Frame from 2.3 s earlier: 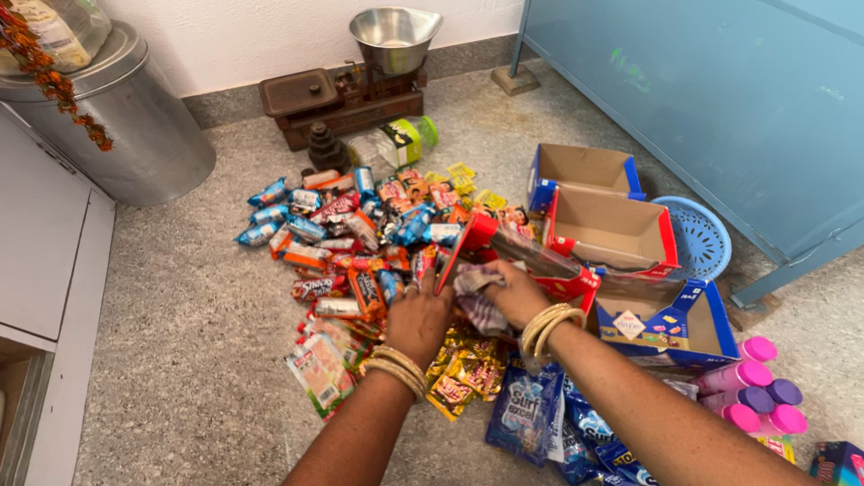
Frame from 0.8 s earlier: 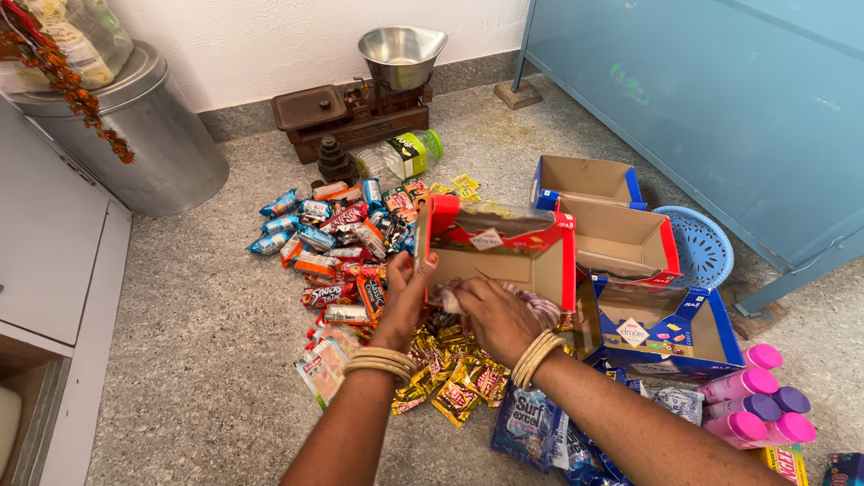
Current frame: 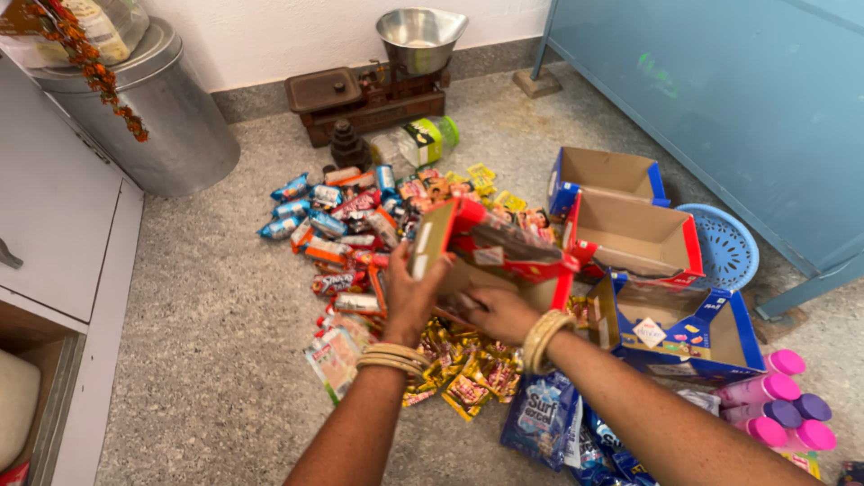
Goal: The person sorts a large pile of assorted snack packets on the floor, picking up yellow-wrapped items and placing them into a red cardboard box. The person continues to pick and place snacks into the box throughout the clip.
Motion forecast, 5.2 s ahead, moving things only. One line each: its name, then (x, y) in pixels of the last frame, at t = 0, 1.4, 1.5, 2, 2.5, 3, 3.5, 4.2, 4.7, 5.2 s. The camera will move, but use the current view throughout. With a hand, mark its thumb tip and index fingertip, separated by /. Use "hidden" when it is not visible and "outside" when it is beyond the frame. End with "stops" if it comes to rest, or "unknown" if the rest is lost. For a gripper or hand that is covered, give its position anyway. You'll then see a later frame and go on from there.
red cardboard display box: (493, 263) (467, 284) (484, 290) (476, 288) (467, 279) (494, 291) (448, 256) (484, 277) (509, 266) (465, 300)
purple checked cloth: (456, 309) (432, 361) (452, 370) (460, 335) (457, 345) (480, 341) (439, 322) hidden hidden (468, 322)
left hand: (448, 258)/(405, 241) (432, 252)/(407, 233) (448, 257)/(422, 231) (448, 254)/(421, 222) (442, 253)/(408, 233) (469, 260)/(433, 226) (414, 246)/(362, 234) (448, 263)/(444, 243) (482, 266)/(429, 222) (417, 251)/(415, 243)
right hand: (464, 308)/(456, 302) (438, 356)/(431, 328) (439, 343)/(431, 310) (462, 307)/(449, 291) (476, 341)/(447, 330) (473, 289)/(469, 268) (439, 334)/(438, 331) (450, 387)/(440, 334) (460, 311)/(452, 285) (480, 335)/(482, 330)

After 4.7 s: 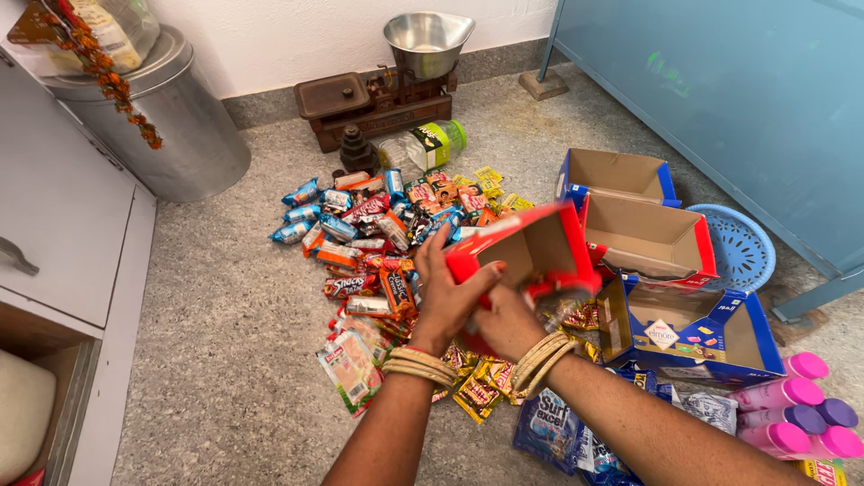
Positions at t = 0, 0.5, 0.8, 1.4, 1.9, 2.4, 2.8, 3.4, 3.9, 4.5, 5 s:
red cardboard display box: (521, 267) (477, 302) (466, 298) (524, 328) (497, 290) (476, 275) (443, 255) (453, 226) (509, 238) (480, 289) (467, 259)
purple checked cloth: hidden (480, 323) (441, 319) (509, 298) (497, 271) (561, 278) (539, 280) (513, 269) (615, 215) (590, 242) (558, 231)
left hand: (494, 267)/(440, 224) (429, 253)/(426, 244) (405, 244)/(409, 247) (471, 319)/(471, 293) (458, 258)/(438, 279) (408, 219)/(394, 251) (331, 231)/(345, 234) (414, 249)/(412, 248) (416, 235)/(435, 234) (383, 220)/(379, 252) (393, 224)/(366, 234)
right hand: (472, 313)/(463, 286) (492, 337)/(493, 331) (460, 381)/(458, 353) (519, 306)/(511, 295) (460, 295)/(470, 252) (556, 248)/(548, 249) (552, 239)/(538, 233) (507, 272)/(505, 249) (627, 182)/(609, 181) (573, 251)/(554, 234) (522, 256)/(527, 223)

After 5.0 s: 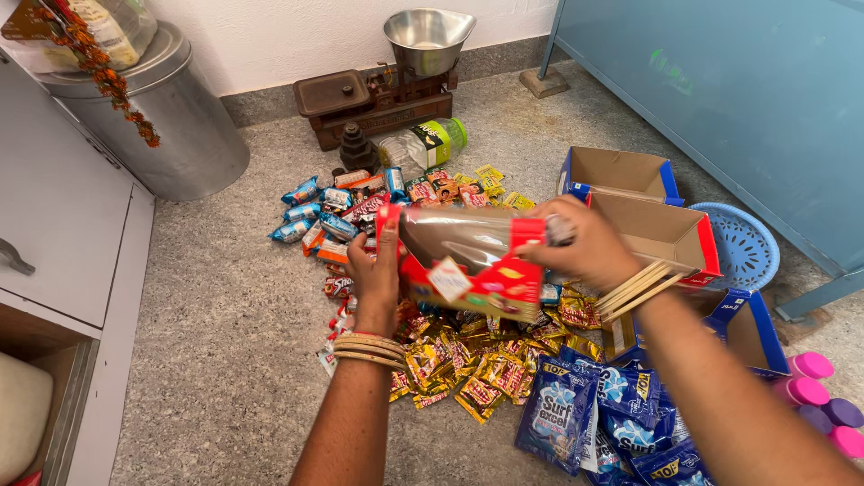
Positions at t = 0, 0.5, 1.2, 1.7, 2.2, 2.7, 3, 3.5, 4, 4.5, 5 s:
red cardboard display box: (464, 261) (442, 241) (487, 270) (490, 262) (457, 236) (526, 241) (467, 227) (478, 306) (469, 322) (475, 313) (466, 269)
purple checked cloth: (556, 232) (501, 266) (553, 274) (556, 242) (542, 259) (524, 295) (513, 318) (555, 243) (521, 246) (514, 264) (536, 253)
left hand: (390, 225)/(363, 235) (418, 246)/(362, 231) (440, 263)/(422, 209) (431, 264)/(424, 222) (432, 279)/(400, 226) (473, 293)/(471, 253) (436, 272)/(424, 245) (423, 279)/(440, 254) (427, 280)/(454, 261) (430, 255)/(429, 223) (426, 254)/(393, 226)
right hand: (520, 258)/(525, 224) (447, 314)/(465, 289) (555, 237)/(533, 244) (544, 234)/(525, 228) (545, 235)/(528, 235) (559, 231)/(524, 226) (521, 258)/(497, 253) (540, 224)/(528, 219) (503, 267)/(496, 233) (509, 285)/(505, 260) (512, 257)/(513, 251)

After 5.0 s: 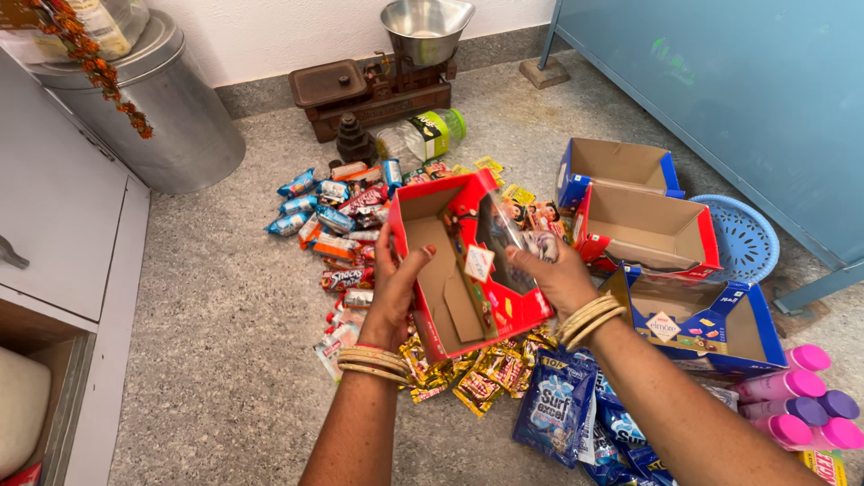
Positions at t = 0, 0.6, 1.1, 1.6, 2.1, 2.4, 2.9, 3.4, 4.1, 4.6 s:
red cardboard display box: (468, 265) (464, 265) (497, 274) (550, 307) (524, 300) (504, 291) (472, 263) (465, 245) (484, 285) (471, 288)
purple checked cloth: (540, 248) (547, 246) (553, 297) (528, 241) (506, 264) (490, 279) (461, 307) (451, 301) (446, 311) (442, 317)
left hand: (428, 250)/(395, 220) (439, 247)/(385, 208) (481, 257)/(432, 213) (519, 289)/(482, 236) (495, 280)/(460, 230) (475, 274)/(434, 232) (436, 255)/(389, 230) (434, 236)/(376, 214) (456, 236)/(433, 220) (434, 244)/(406, 213)
right hand: (516, 252)/(516, 246) (532, 230)/(543, 223) (476, 299)/(480, 267) (513, 239)/(513, 228) (476, 262)/(470, 228) (477, 290)/(478, 265) (445, 278)/(434, 261) (449, 320)/(443, 284) (445, 305)/(438, 288) (428, 367)/(425, 300)

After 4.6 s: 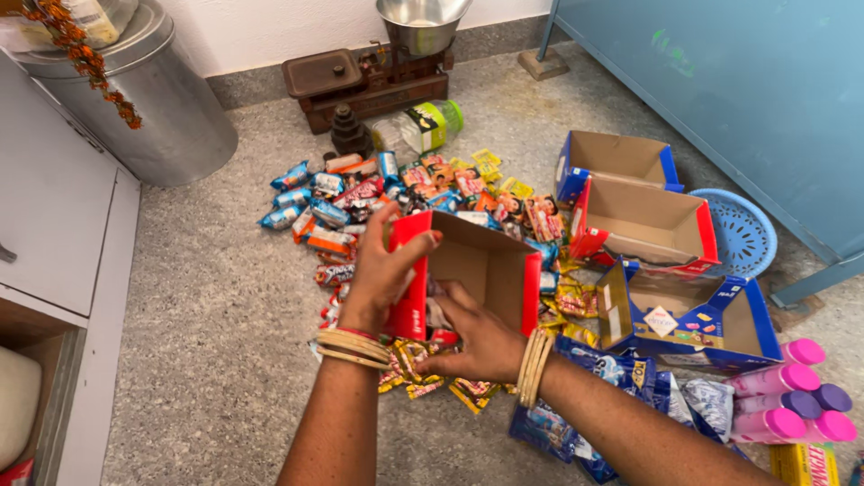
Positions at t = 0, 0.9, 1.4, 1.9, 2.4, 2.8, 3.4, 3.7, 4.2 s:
red cardboard display box: (466, 281) (500, 291) (436, 273) (469, 257) (510, 284) (477, 273) (495, 254) (511, 274) (482, 265)
purple checked cloth: (437, 311) (428, 312) (423, 313) (445, 293) (460, 301) (469, 306) (484, 255) (483, 283) (520, 276)
left hand: (429, 236)/(400, 205) (475, 256)/(429, 207) (386, 222)/(349, 201) (432, 256)/(415, 226) (480, 286)/(454, 233) (451, 269)/(416, 227) (510, 292)/(434, 214) (459, 303)/(458, 258) (425, 301)/(414, 277)
right hand: (423, 360)/(420, 293) (436, 294)/(444, 247) (434, 374)/(424, 319) (432, 351)/(423, 312) (478, 290)/(469, 271) (439, 337)/(427, 337) (475, 270)/(471, 259) (490, 306)/(484, 291) (523, 307)/(502, 285)

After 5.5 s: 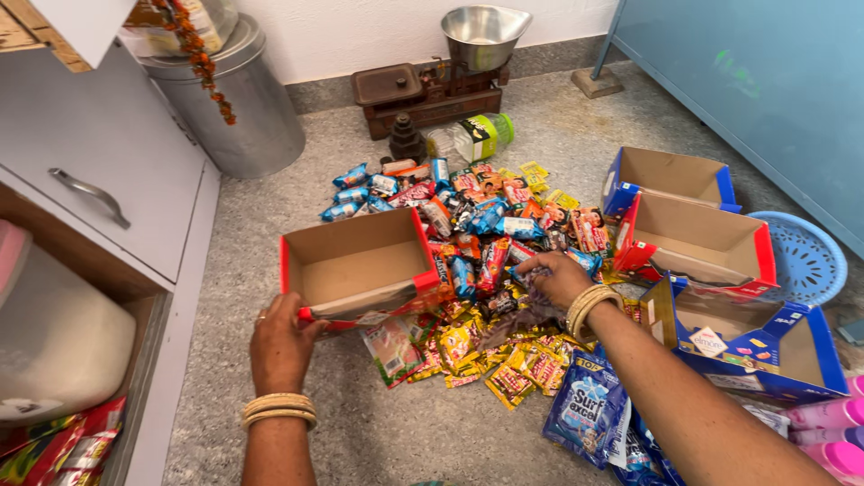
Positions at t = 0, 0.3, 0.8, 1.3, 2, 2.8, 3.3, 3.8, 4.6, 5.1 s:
red cardboard display box: (360, 270) (379, 277) (355, 285) (276, 354) (330, 347) (389, 285) (384, 282) (390, 307) (378, 316) (377, 302)
purple checked cloth: (524, 308) (480, 297) (469, 329) (444, 356) (414, 390) (454, 344) (452, 337) (458, 357) (473, 349) (472, 352)
left hand: (323, 324)/(301, 312) (340, 330)/(319, 316) (312, 337)/(289, 321) (234, 406)/(222, 394) (300, 400)/(291, 382) (366, 323)/(364, 314) (356, 329)/(358, 313) (363, 348)/(368, 336) (384, 353)/(397, 332) (386, 334)/(395, 323)
right hand: (535, 283)/(522, 271) (472, 291)/(454, 257) (431, 309)/(430, 289) (341, 386)/(346, 369) (400, 375)/(399, 359) (457, 299)/(453, 289) (442, 305)/(438, 288) (451, 334)/(449, 313) (459, 331)/(441, 310) (445, 317)/(439, 294)

